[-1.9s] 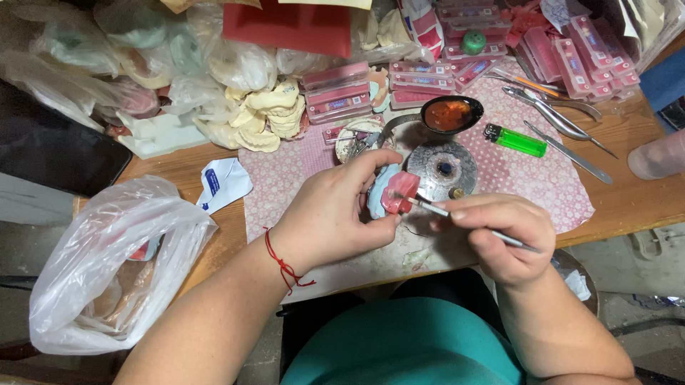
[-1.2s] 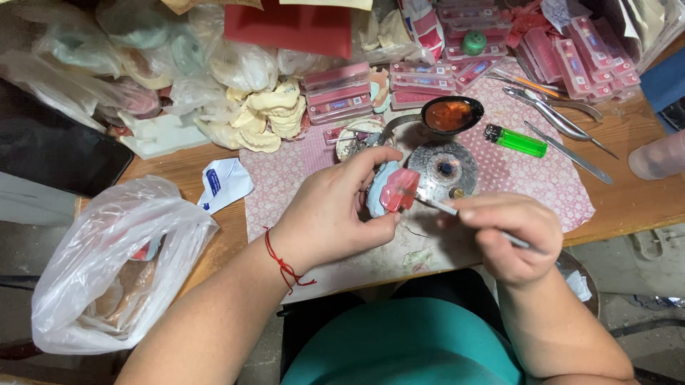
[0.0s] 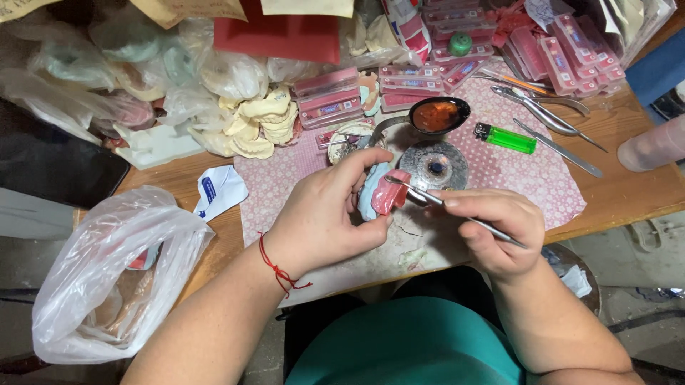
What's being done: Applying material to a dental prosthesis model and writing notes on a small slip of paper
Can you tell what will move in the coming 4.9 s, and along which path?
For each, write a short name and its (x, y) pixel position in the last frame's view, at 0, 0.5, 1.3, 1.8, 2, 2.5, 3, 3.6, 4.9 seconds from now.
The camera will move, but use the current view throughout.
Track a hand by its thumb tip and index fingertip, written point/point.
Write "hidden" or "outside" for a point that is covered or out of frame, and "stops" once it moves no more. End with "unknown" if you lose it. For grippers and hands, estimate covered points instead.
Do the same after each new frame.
blue dental model with pink wax rim: (383, 192) (383, 190) (365, 167) (322, 132) (313, 132) (274, 205) (257, 230) (304, 225) (338, 261)
metal wax carving tool: (455, 211) (473, 198) (538, 157) (534, 169) (555, 185) (531, 174) (511, 176) (515, 183) (520, 186)
left hand: (382, 222)/(388, 160) (381, 224)/(389, 159) (360, 197)/(359, 135) (320, 164)/(312, 101) (307, 167)/(301, 103) (263, 233)/(267, 187) (246, 256)/(255, 213) (285, 236)/(299, 198) (348, 295)/(328, 202)
right hand: (464, 230)/(449, 206) (478, 204)/(460, 189) (524, 155)/(522, 150) (542, 180)/(529, 171) (587, 180)/(545, 170) (547, 186)/(547, 184) (538, 181)/(513, 175) (536, 175)/(512, 159) (358, 280)/(350, 220)

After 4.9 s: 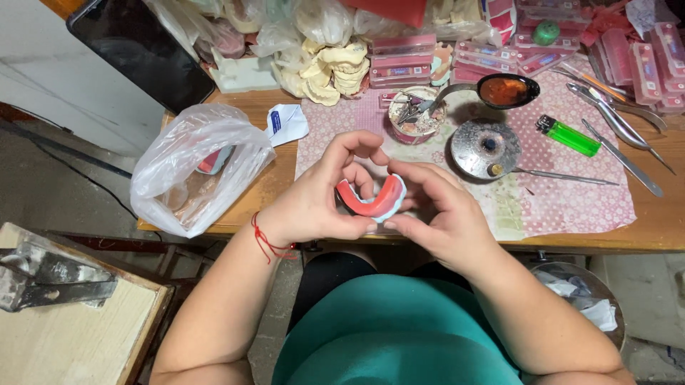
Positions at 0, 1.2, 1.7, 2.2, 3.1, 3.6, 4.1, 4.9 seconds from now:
blue dental model with pink wax rim: (372, 199) (381, 161) (370, 138) (387, 139) (384, 143) (371, 143) (375, 153) (363, 144)
plastic alcohol torch bottle: outside outside (583, 177) (425, 190) (422, 190) (432, 193) (450, 165) (422, 186)
left hand: (373, 229)/(377, 143) (391, 195)/(356, 140) (381, 169)/(340, 125) (388, 169)/(353, 143) (387, 172)/(347, 148) (381, 175)/(338, 138) (380, 182)/(343, 141) (375, 170)/(333, 122)
right hand: (385, 221)/(392, 166) outside (551, 198)/(601, 170) (413, 222)/(436, 169) (400, 217)/(437, 170) (417, 214)/(446, 175) (431, 183)/(469, 146) (409, 199)/(436, 168)

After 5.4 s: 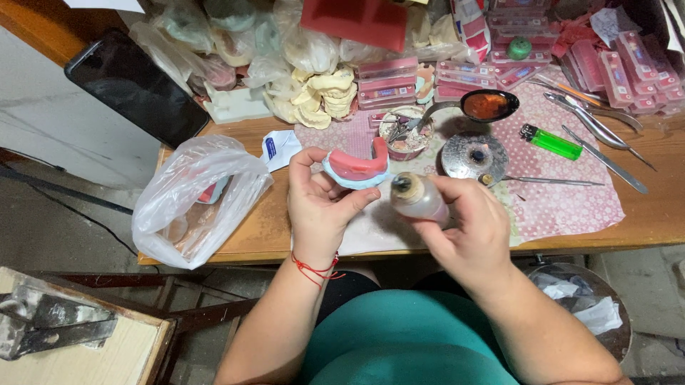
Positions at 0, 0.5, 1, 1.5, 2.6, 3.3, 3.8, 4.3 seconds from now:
blue dental model with pink wax rim: (358, 167) (345, 170) (257, 189) (210, 203) (276, 206) (259, 227) (260, 226) (281, 215)
plastic alcohol torch bottle: (418, 200) (661, 171) hidden hidden hidden hidden hidden hidden
left hand: (378, 191)/(328, 155) (347, 193)/(318, 151) (248, 211)/(214, 168) (207, 224)/(169, 180) (273, 224)/(281, 212) (240, 244)/(256, 231) (242, 243)/(257, 232) (275, 231)/(276, 208)
right hand: (409, 210)/(429, 183) (619, 179)/outside (586, 197)/(592, 184) (273, 285)/(279, 208) (286, 183)/(283, 178) (303, 216)/(280, 219) (300, 217)/(282, 221) (311, 177)/(283, 177)

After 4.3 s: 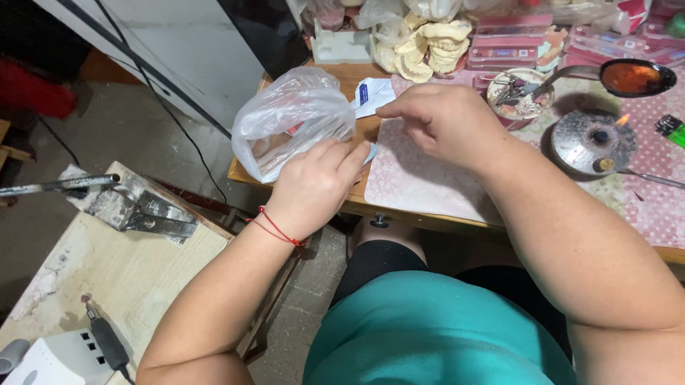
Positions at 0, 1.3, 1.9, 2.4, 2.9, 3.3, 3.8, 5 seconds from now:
blue dental model with pink wax rim: (369, 153) (373, 176) (376, 180) (380, 185) (375, 186) (374, 184) (378, 168) (361, 168)
left hand: (359, 168)/(366, 145) (353, 156)/(378, 139) (352, 157)/(377, 146) (362, 157)/(386, 154) (351, 157)/(378, 154) (352, 155)/(382, 152) (348, 154)/(378, 137) (318, 189)/(323, 160)
right hand: (409, 120)/(382, 113) (381, 170)/(379, 148) (379, 177)/(373, 148) (371, 184)/(366, 161) (384, 176)/(363, 153) (388, 170)/(363, 150) (375, 169)/(363, 115) (375, 198)/(370, 166)

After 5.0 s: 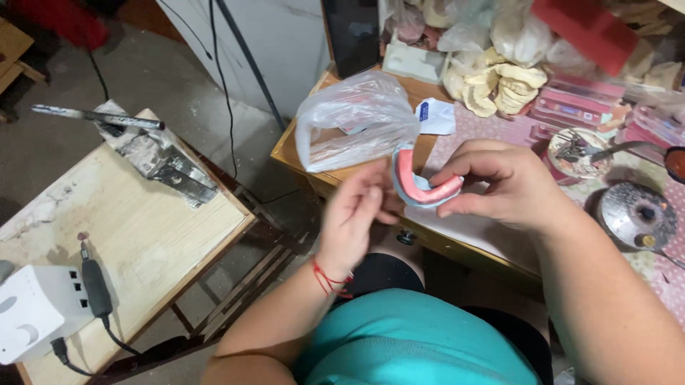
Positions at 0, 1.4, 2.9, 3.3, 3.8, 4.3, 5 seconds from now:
blue dental model with pink wax rim: (422, 182) (362, 120) (362, 120) hidden hidden hidden hidden
translucent plastic bag: (353, 120) (341, 129) (351, 135) stops
white paper slip with blue print: (435, 117) (435, 117) (454, 164) (491, 204) (490, 217) (487, 223) (494, 251)
left hand: (376, 190)/(384, 164) (304, 171)/(303, 119) (481, 186)/(454, 138) (473, 195)/(450, 168) (442, 220)/(469, 219) (457, 237)/(453, 226) (451, 264)/(471, 222)
right hand: (433, 214)/(436, 182) (398, 146)/(411, 162) (472, 167)/(477, 160) (539, 183)/(539, 172) (524, 249)/(515, 239) (527, 243)/(513, 246) (528, 254)/(520, 228)

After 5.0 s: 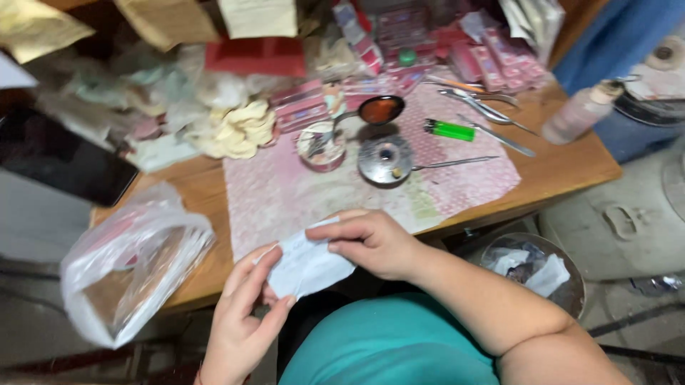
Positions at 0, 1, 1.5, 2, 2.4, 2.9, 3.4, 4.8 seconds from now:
white paper slip with blue print: (308, 262) (246, 237) (264, 232) (257, 248) (260, 238) stops
orange ballpoint pen with clear cap: hidden hidden (392, 197) (304, 186) (321, 210) (323, 207) (329, 205) (331, 203)
left hand: (289, 297)/(278, 254) (238, 256)/(220, 238) (275, 260)/(252, 219) (275, 267)/(242, 201) (272, 264)/(258, 225) (268, 264)/(256, 223) stops

